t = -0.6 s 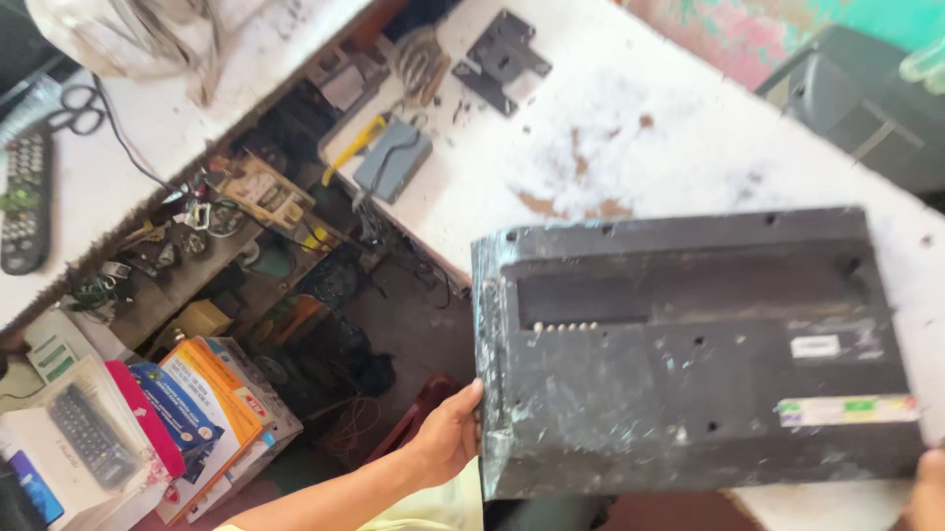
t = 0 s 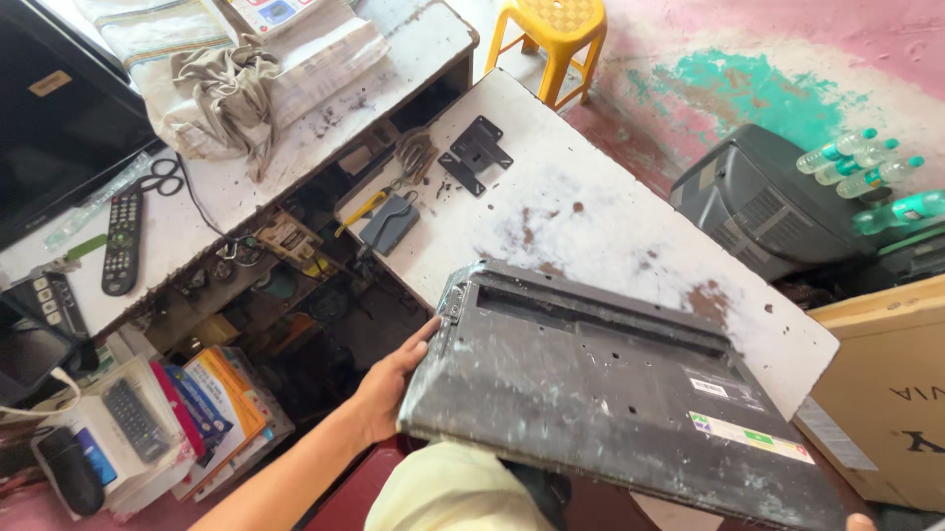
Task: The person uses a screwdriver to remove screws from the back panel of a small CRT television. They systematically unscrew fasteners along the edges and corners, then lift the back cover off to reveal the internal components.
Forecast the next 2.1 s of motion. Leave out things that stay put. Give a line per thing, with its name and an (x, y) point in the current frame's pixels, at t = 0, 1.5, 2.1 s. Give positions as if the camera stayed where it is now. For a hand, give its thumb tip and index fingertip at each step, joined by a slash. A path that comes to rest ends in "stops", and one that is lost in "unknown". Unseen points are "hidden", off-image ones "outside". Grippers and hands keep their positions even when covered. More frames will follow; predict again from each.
black Sony flat-screen television: (605, 391) (616, 368) (614, 374)
yellow-handled screwdriver: hidden (860, 461) (837, 444)
left hand: (423, 345)/(441, 322) (500, 238)/(486, 234) (504, 245)/(490, 228)
right hand: (885, 436)/(896, 454) (824, 449)/(832, 467) (818, 456)/(825, 470)

